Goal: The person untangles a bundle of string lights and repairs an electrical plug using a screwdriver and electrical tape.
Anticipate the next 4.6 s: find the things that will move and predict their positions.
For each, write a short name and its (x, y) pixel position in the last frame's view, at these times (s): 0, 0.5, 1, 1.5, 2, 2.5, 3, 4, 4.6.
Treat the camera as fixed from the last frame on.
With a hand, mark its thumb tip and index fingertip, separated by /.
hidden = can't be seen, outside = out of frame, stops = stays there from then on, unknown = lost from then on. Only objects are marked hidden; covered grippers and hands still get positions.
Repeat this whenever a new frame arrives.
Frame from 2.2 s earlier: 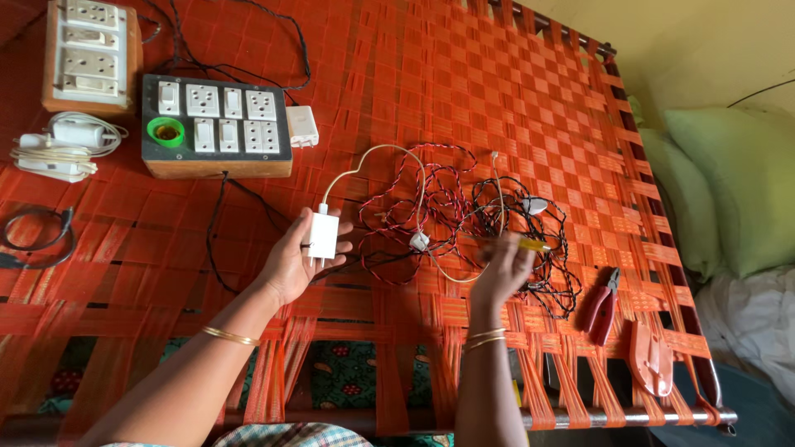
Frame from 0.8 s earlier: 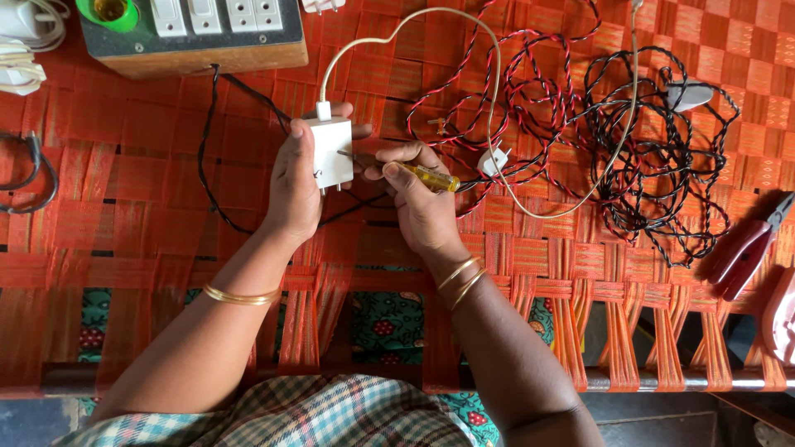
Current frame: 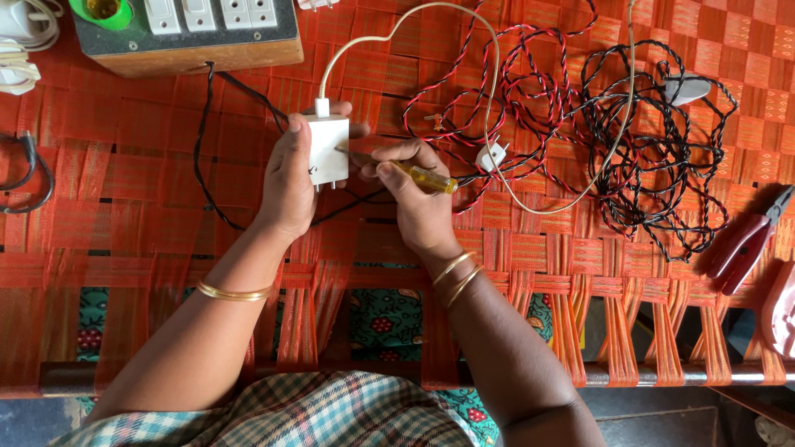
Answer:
white phone charger with cable: (327, 150) (329, 152) (319, 136) (310, 157) (322, 173) stops
yellow-handled screwdriver: (407, 171) (397, 179) (434, 151) (421, 161) (416, 154) (404, 171) (402, 176) (400, 176) (408, 175)
left hand: (291, 120)/(345, 110) (294, 120)/(349, 113) (281, 104)/(325, 101) (283, 119)/(322, 124) (296, 127)/(348, 120) (313, 128)/(355, 114) stops
right hand: (381, 165)/(379, 157) (369, 176)/(366, 163) (436, 136)/(401, 118) (409, 154)/(393, 144) (390, 161)/(379, 149) (368, 181)/(364, 172) (366, 183)/(366, 175) (365, 188)/(365, 180) (370, 185)/(374, 179)

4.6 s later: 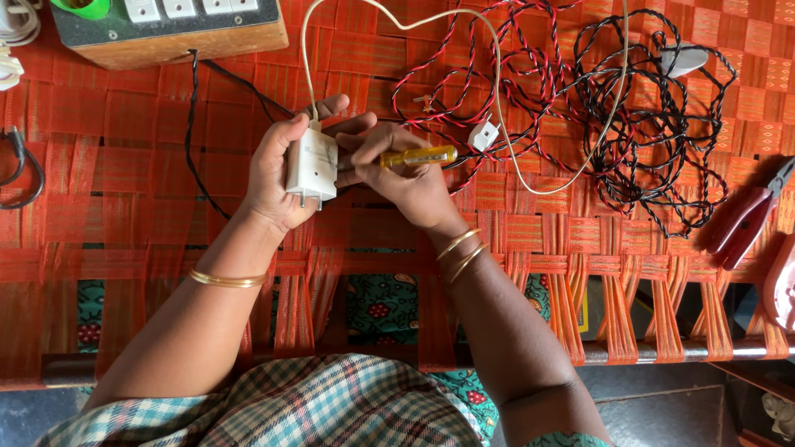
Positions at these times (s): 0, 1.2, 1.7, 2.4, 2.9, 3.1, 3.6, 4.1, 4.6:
white phone charger with cable: (312, 165) (317, 160) (322, 152) (325, 130) (335, 146) (343, 155) stops
yellow-handled screwdriver: (400, 159) (426, 139) (403, 153) (422, 143) (422, 146) (422, 146) (428, 146) (423, 152) (417, 155)
left hand: (298, 117)/(344, 101) (297, 115)/(323, 98) (322, 135)/(314, 96) (360, 148)/(338, 87) (349, 159)/(352, 119) (352, 162)/(360, 122) (359, 159)/(331, 73) (355, 155)/(322, 74) (357, 159)/(330, 78)
right hand: (361, 170)/(365, 164) (405, 132)/(396, 136) (369, 143)/(365, 124) (385, 133)/(374, 111) (389, 143)/(382, 122) (385, 141)/(378, 126) (388, 143)/(390, 134) (382, 145)/(386, 138) (375, 151)/(377, 140)

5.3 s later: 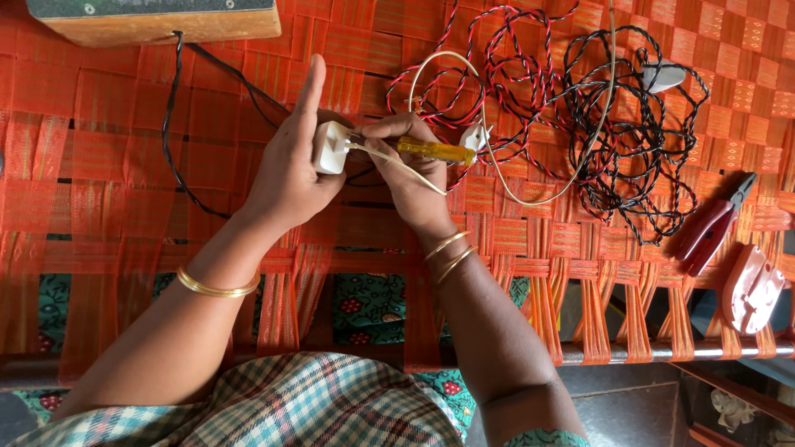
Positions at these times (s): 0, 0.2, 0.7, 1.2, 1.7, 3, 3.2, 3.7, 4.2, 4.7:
white phone charger with cable: (330, 148) (328, 146) (315, 133) (299, 127) (304, 129) (311, 137) (313, 139) (316, 137) (349, 144) (350, 146)
yellow-handled screwdriver: (415, 147) (414, 147) (408, 128) (418, 133) (556, 95) (543, 90) stops
left hand: (342, 156)/(311, 57) (339, 159)/(308, 58) (339, 157)/(326, 74) (289, 95)/(298, 86) (290, 95)/(301, 89) (276, 97)/(316, 99) (282, 101)/(316, 99) (293, 101)/(317, 98) (378, 172)/(352, 105) (382, 171)/(356, 122)
right hand: (372, 142)/(374, 134) (364, 148)/(366, 142) (380, 159)/(376, 152) (449, 171)/(420, 158) (561, 106)/(566, 112) (417, 146)/(406, 138) (396, 155)/(387, 150) (535, 105)/(530, 94) (395, 147)/(375, 122) (552, 98)/(562, 84)

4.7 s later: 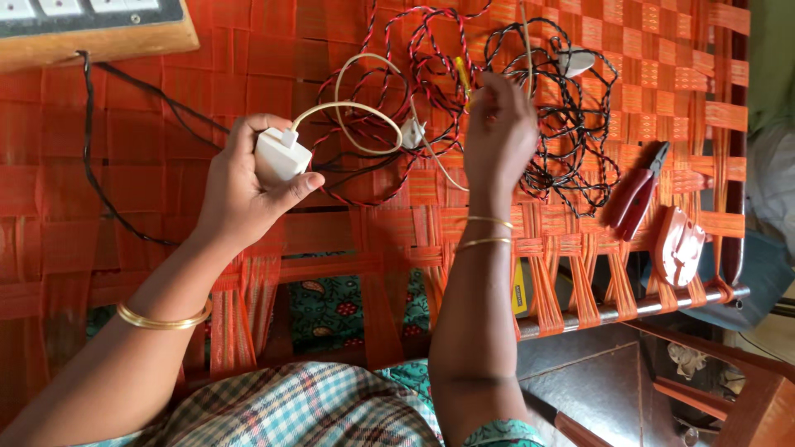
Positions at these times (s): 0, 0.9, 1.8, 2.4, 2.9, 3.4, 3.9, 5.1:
white phone charger with cable: (282, 156) (245, 141) (255, 149) (258, 152) (260, 150) (252, 145) (250, 156) (169, 116)
yellow-handled screwdriver: (465, 82) (362, 128) (337, 166) (336, 168) (333, 170) (384, 158) (484, 89) (466, 75)
left hand: (319, 178)/(286, 131) (274, 145)/(257, 119) (281, 156)/(273, 128) (285, 159)/(277, 133) (289, 161)/(275, 130) (281, 146)/(263, 120) (248, 140)/(255, 122) (90, 89)/(163, 80)
right hand: (476, 90)/(482, 76) (352, 150)/(368, 133) (303, 162)/(307, 150) (301, 164)/(302, 155) (298, 167)/(299, 157) (344, 146)/(347, 135) (479, 99)/(497, 94) (428, 93)/(418, 68)

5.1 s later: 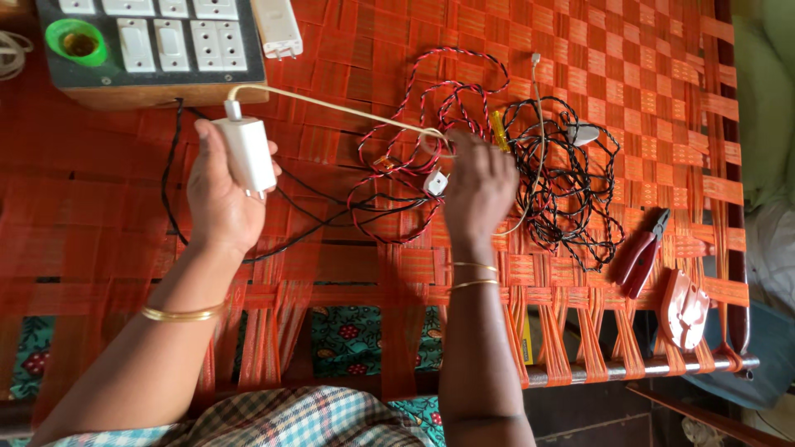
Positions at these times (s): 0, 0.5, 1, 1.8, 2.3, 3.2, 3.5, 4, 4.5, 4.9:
white phone charger with cable: (247, 154) (254, 152) (278, 156) (290, 166) (289, 167) (319, 192) (326, 189) (338, 191) (354, 207) (349, 226)
left hand: (194, 128)/(246, 125) (203, 130)/(254, 123) (246, 135)/(281, 132) (268, 144)/(293, 146) (265, 140)/(290, 148) (295, 164)/(318, 175) (313, 163)/(327, 171) (331, 175)/(344, 173) (355, 212)/(362, 182) (346, 214)/(360, 211)
right hand: (463, 151)/(456, 130) (491, 143)/(491, 141) (436, 148)/(440, 143) (423, 170)/(427, 166) (470, 152)/(467, 130) outside outside (785, 79)/(767, 70) (402, 216)/(386, 176) (389, 225)/(389, 181)

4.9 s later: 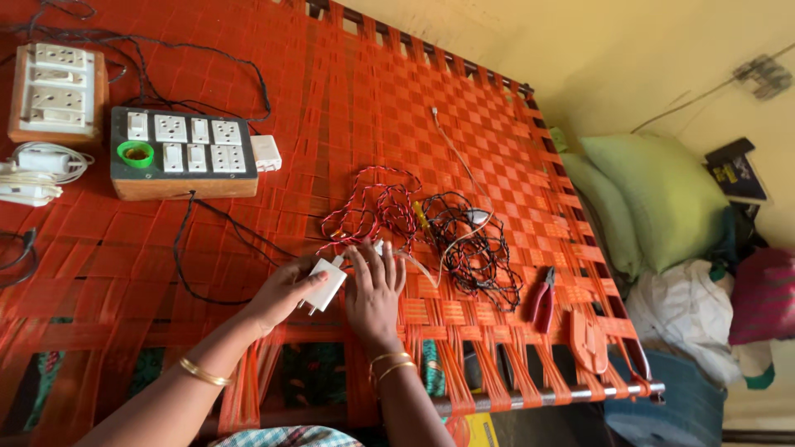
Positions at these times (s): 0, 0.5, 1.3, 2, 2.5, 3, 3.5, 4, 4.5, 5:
white phone charger with cable: (324, 284) (321, 273) (304, 255) (296, 228) (284, 217) (304, 239) (312, 245) (301, 233) (292, 230) (252, 215)
left hand: (323, 274)/(331, 274) (320, 276)/(320, 257) (304, 256)/(293, 243) (303, 230)/(289, 210) (301, 222)/(291, 203) (325, 257)/(317, 226) (327, 257)/(324, 242) (305, 229)/(302, 202) (294, 223)/(304, 214) (238, 200)/(254, 197)
right hand: (354, 281)/(354, 246) (339, 289)/(347, 254) (322, 297)/(318, 279) (317, 298)/(312, 277) (302, 260)/(301, 250) (361, 225)/(352, 209) (355, 221)/(358, 213) (330, 234)/(327, 201) (317, 244)/(318, 201) (285, 261)/(279, 241)

